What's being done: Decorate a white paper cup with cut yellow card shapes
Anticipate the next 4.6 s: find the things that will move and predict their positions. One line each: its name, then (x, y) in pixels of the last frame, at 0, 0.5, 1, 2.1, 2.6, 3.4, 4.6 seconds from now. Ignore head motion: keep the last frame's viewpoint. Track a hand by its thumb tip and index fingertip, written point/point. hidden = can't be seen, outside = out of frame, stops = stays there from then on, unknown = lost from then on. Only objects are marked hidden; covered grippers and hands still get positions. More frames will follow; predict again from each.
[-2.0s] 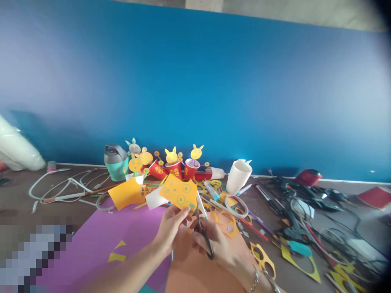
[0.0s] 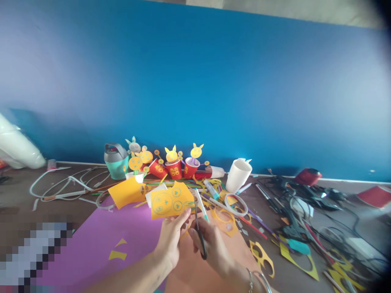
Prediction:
yellow card with drawn circles: (172, 201) (174, 201) (176, 192) (189, 189) stops

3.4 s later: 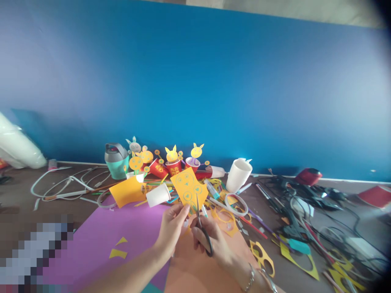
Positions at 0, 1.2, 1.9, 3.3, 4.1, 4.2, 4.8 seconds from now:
right hand: (191, 232)/(192, 233) (191, 228)/(195, 236) (190, 227)/(196, 237) (191, 228)/(199, 239) (192, 227)/(202, 240) stops

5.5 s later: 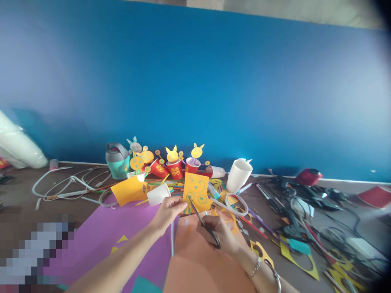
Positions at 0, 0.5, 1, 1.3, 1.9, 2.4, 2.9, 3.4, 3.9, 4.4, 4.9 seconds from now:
black-handled scissors: (202, 222) (203, 220) (201, 223) (200, 225) (198, 227) (198, 222) (199, 222) (200, 221) (209, 215) (204, 225) (202, 228)
yellow card with drawn circles: (197, 192) (201, 191) (200, 194) (199, 206) (203, 209) (207, 206) (209, 203) (203, 211) (190, 226) stops
small yellow card cutout: hidden hidden hidden hidden hidden hidden hidden hidden (196, 215) (191, 205) (192, 206)
left hand: (190, 203)/(189, 209) (193, 204)/(190, 208) (184, 196)/(182, 201) (183, 196)/(180, 199) (188, 200)/(185, 207) (192, 203)/(189, 211) (191, 205)/(188, 211) (191, 202)/(190, 205) (196, 219)/(196, 220) (193, 205)/(187, 215) (193, 207)/(188, 216)
right hand: (199, 231)/(206, 239) (196, 228)/(204, 236) (195, 231)/(195, 231) (194, 234)/(190, 232) (192, 231)/(187, 237) (191, 226)/(193, 239) (191, 225)/(197, 241) (193, 224)/(197, 238) (201, 215)/(202, 223) (193, 227)/(195, 230) (192, 230)/(194, 234)

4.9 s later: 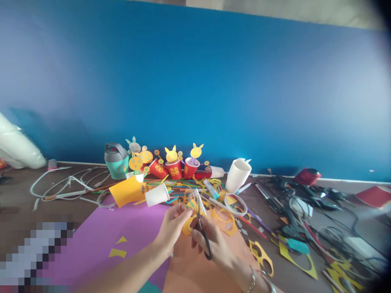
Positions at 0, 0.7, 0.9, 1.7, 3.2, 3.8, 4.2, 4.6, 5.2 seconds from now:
left hand: (193, 207)/(188, 216) (193, 207)/(188, 217) (193, 207)/(188, 217) (193, 208)/(188, 216) (196, 207)/(196, 213) (195, 209)/(200, 207) (195, 207)/(197, 213) stops

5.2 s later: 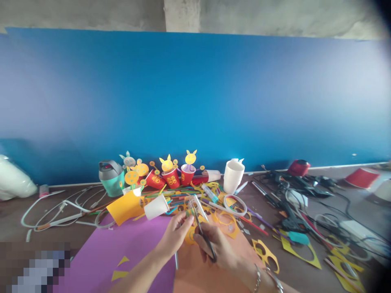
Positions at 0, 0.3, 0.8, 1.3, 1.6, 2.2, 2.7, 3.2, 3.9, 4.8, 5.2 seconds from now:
black-handled scissors: (201, 232) (201, 232) (201, 232) (203, 227) (207, 225) (209, 220) (206, 229) (203, 234) stops
small yellow card cutout: (190, 213) (190, 213) (190, 213) (189, 217) (191, 230) (196, 218) (190, 211) stops
left hand: (194, 215)/(197, 220) (196, 216)/(200, 220) (194, 216)/(194, 226) (192, 220)/(186, 231) (198, 234)/(195, 242) (200, 221)/(198, 228) (193, 216)/(186, 222) (192, 220)/(186, 222) (192, 219)/(186, 222) stops
right hand: (191, 238)/(199, 245) (191, 238)/(197, 243) (191, 239)/(200, 246) (197, 233)/(204, 241) (196, 231)/(205, 234) (199, 223)/(201, 228) (196, 235)/(201, 236) (196, 247)/(200, 245) (196, 245)/(200, 245) stops

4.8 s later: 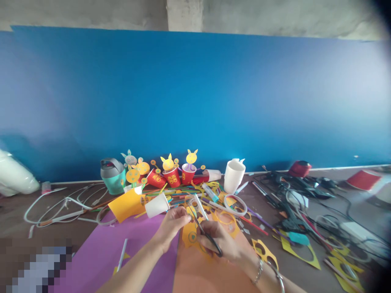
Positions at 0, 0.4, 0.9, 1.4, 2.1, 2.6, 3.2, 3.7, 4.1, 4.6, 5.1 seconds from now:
left hand: (193, 217)/(187, 221) (193, 215)/(188, 220) (193, 215)/(187, 220) (192, 216)/(187, 221) (194, 218)/(188, 222) (194, 219)/(190, 223) (196, 220)/(192, 225) (196, 221)/(192, 225) (197, 222)/(195, 227) (197, 223)/(195, 225) (193, 217)/(189, 222)

